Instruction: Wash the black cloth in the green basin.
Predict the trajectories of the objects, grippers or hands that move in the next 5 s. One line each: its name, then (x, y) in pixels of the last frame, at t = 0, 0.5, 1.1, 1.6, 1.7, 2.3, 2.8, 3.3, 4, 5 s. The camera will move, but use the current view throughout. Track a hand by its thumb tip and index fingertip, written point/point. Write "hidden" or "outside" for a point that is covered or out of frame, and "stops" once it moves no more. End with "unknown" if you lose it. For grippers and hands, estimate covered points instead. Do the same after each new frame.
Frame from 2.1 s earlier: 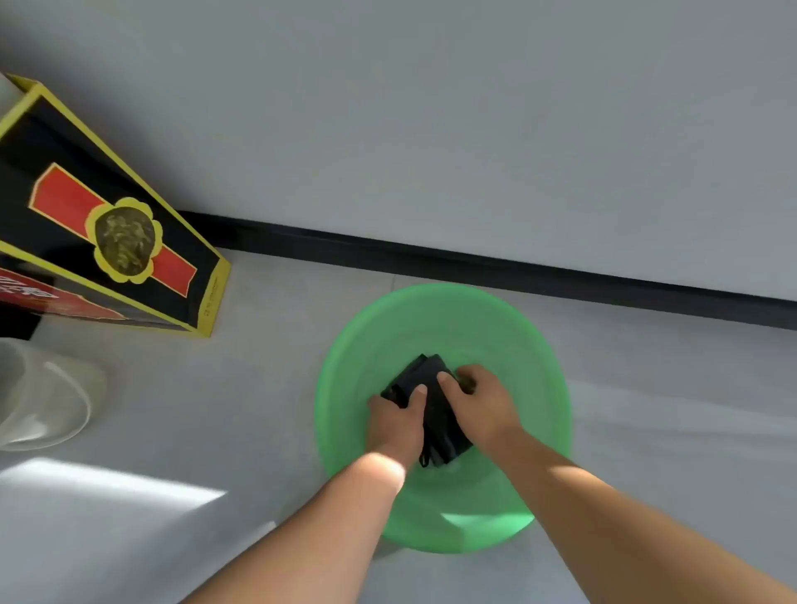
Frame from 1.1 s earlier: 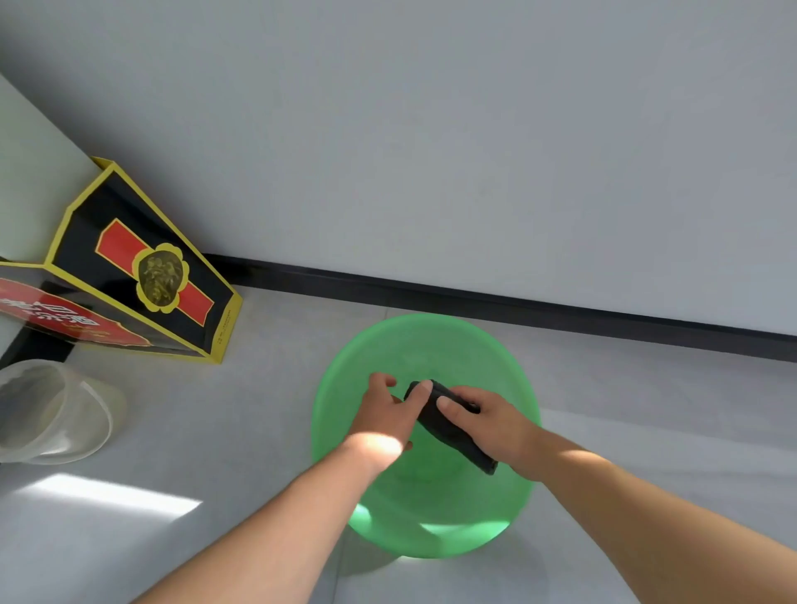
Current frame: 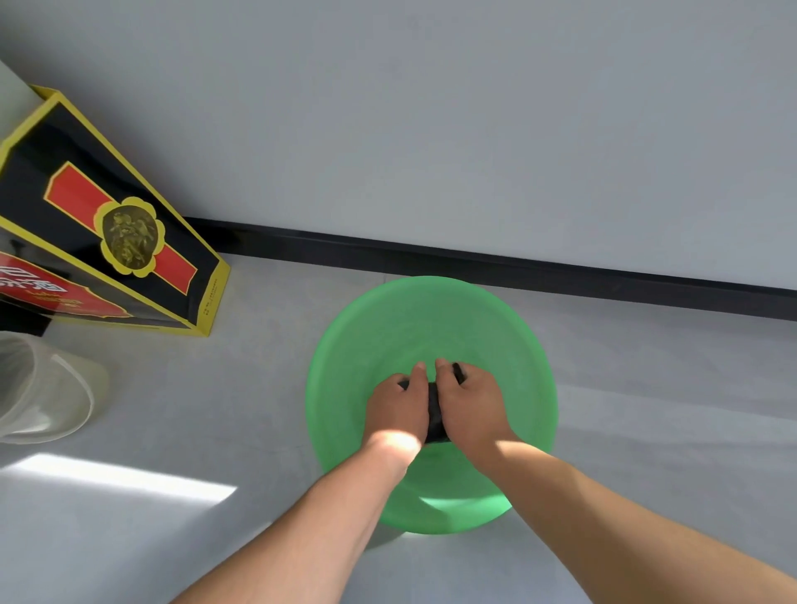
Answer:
dark gray cloth: (435, 408) (454, 380) (439, 383) (432, 384) (434, 373) (446, 384) (439, 389) (447, 382) (443, 396) hidden
left hand: (418, 363)/(419, 404) (458, 381)/(436, 336) (429, 344)/(421, 379) (419, 344)/(422, 379) (418, 332)/(409, 347) (440, 345)/(438, 390) (425, 352)/(431, 390) (445, 346)/(435, 357) (427, 369)/(432, 389) unknown
right hand: (440, 363)/(448, 396) (448, 352)/(443, 373) (441, 343)/(446, 378) (433, 348)/(443, 377) (435, 339)/(438, 365) (446, 338)/(448, 384) (443, 347)/(453, 379) (434, 348)/(433, 371) (444, 337)/(466, 384) unknown

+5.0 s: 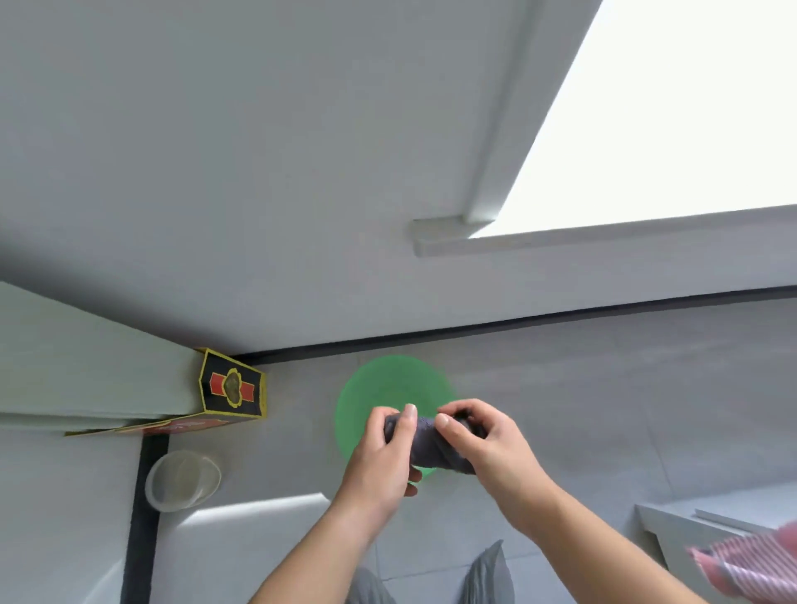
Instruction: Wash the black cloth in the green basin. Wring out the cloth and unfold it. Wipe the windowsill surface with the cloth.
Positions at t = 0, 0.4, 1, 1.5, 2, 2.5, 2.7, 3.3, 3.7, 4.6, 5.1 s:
dark gray cloth: (431, 443) (587, 344) (681, 131) (681, 103) (674, 58) (631, 16) outside (591, 26) outside outside outside
left hand: (411, 405)/(412, 422) (575, 287)/(554, 269) (671, 107)/(660, 111) (683, 68)/(650, 93) (671, 20)/(632, 50) outside/(616, 10) outside outside/(570, 16) (512, 5)/(486, 4) (522, 38)/(485, 35) (528, 32)/(502, 37)
right hand: (437, 422)/(437, 424) (597, 323)/(580, 331) (699, 116)/(687, 114) (695, 82)/(696, 77) (688, 29)/(691, 16) outside outside outside outside outside outside

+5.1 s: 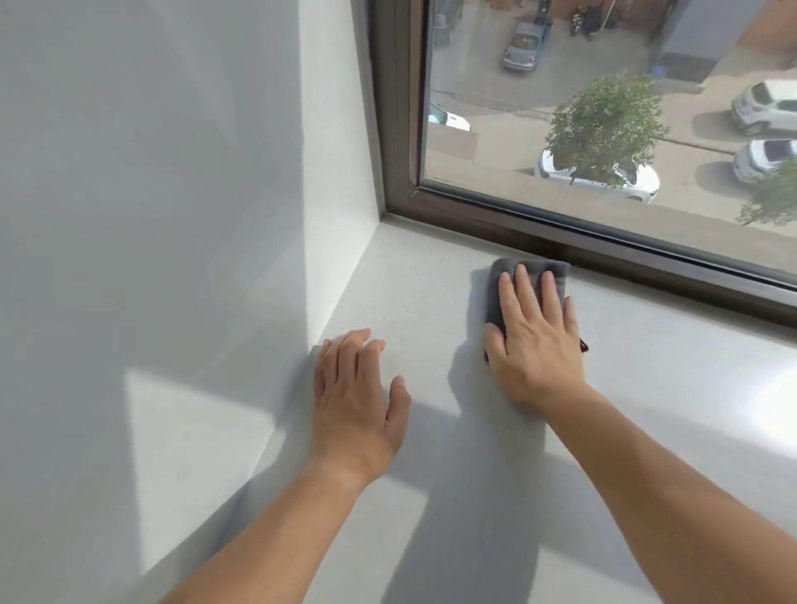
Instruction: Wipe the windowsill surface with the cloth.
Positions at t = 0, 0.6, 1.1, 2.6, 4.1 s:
dark gray cloth: (529, 309) (416, 347) (387, 330) (421, 404) (504, 486)
left hand: (393, 377)/(379, 350) (367, 437)/(350, 401) (362, 479)/(343, 433) (331, 582)/(315, 513) (322, 599)/(320, 529)
right hand: (493, 323)/(509, 273) (406, 388)/(385, 332) (383, 358)/(361, 312) (401, 451)/(384, 382) (479, 510)/(468, 442)

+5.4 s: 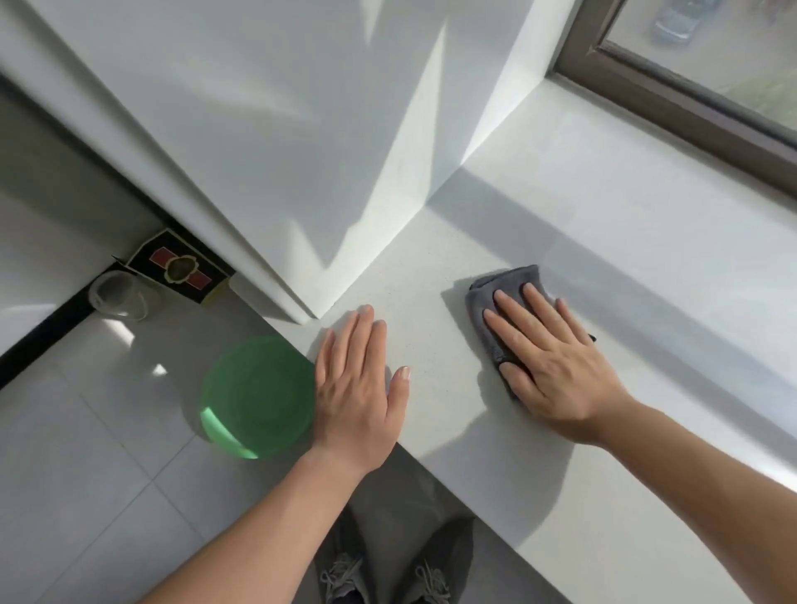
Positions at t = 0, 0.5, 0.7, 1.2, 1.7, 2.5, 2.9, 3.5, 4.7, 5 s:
dark gray cloth: (519, 328) (484, 399) (382, 344) (389, 354) (430, 390) (661, 511) (725, 324) outside outside (745, 336)
left hand: (398, 366)/(377, 323) (378, 392)/(360, 339) (358, 396)/(335, 343) (356, 400)/(329, 344) (351, 391)/(338, 343) (428, 388)/(419, 343) (587, 332)/(580, 283) (654, 296)/(636, 248) (636, 310)/(614, 254) (611, 325)/(606, 280)
right hand: (506, 360)/(489, 310) (450, 438)/(449, 376) (368, 395)/(358, 343) (378, 407)/(365, 351) (413, 444)/(402, 383) (601, 534)/(631, 473) (679, 335)/(706, 287) (767, 248)/(791, 214) outside (713, 353)/(729, 310)

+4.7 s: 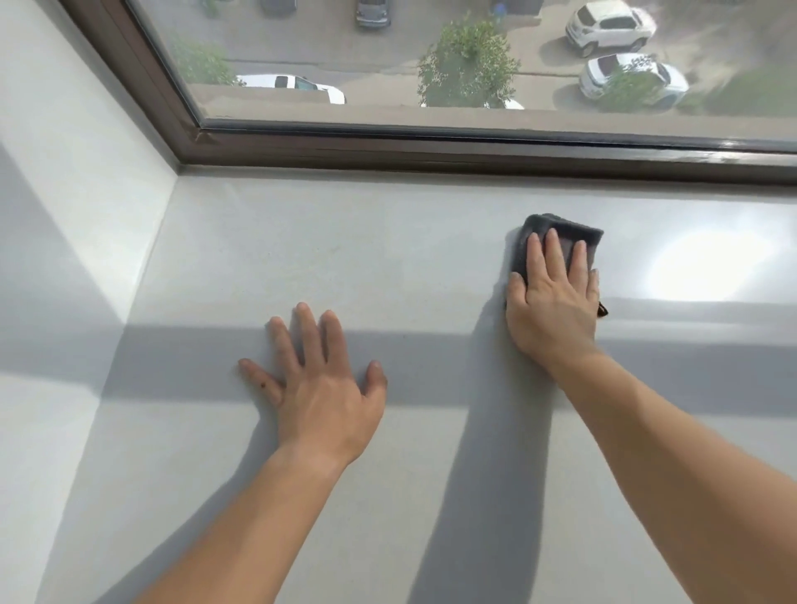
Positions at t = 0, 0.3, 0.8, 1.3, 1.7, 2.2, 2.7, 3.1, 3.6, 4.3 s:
dark gray cloth: (554, 265) (461, 321) (489, 371) (552, 414) (438, 519) outside (552, 595) (616, 529) (605, 301) (623, 210)
left hand: (368, 359)/(324, 314) (348, 397)/(330, 344) (338, 405)/(332, 351) (321, 503)/(322, 427) (330, 505)/(327, 429) (331, 511)/(334, 445) (366, 495)/(344, 448) (512, 427)/(490, 372) (520, 330)/(506, 307) (549, 279)/(524, 231)
right hand: (518, 275)/(537, 236) (448, 354)/(441, 303) (467, 410)/(465, 353) (516, 454)/(521, 392) (425, 585)/(414, 508) outside/(406, 598) outside/(522, 567) (609, 596)/(584, 506) (583, 332)/(574, 281) (597, 226)/(601, 187)

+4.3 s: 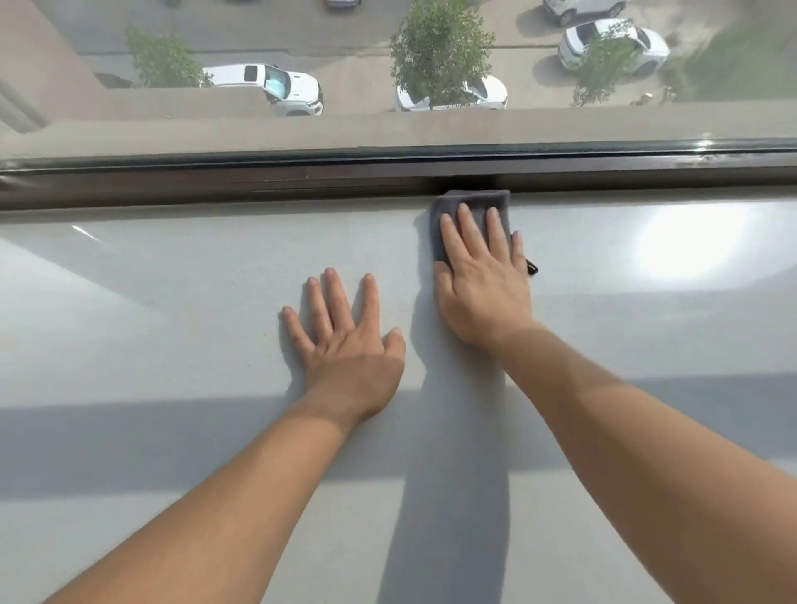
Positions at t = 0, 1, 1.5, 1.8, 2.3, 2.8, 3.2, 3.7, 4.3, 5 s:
dark gray cloth: (473, 239) (477, 325) (523, 366) (512, 433) (527, 518) (581, 580) outside outside outside outside
left hand: (390, 324)/(363, 270) (378, 344)/(368, 299) (414, 412)/(403, 353) (412, 407)/(402, 350) (435, 550)/(412, 472) (435, 576)/(409, 495) (432, 593)/(417, 503) (438, 590)/(424, 506) (552, 566)/(517, 486) (615, 540)/(589, 463)
right hand: (444, 259)/(452, 212) (461, 365)/(454, 312) (506, 411)/(497, 352) (487, 485)/(485, 413) (502, 584)/(493, 503) outside/(549, 557) outside outside outside outside/(729, 595)

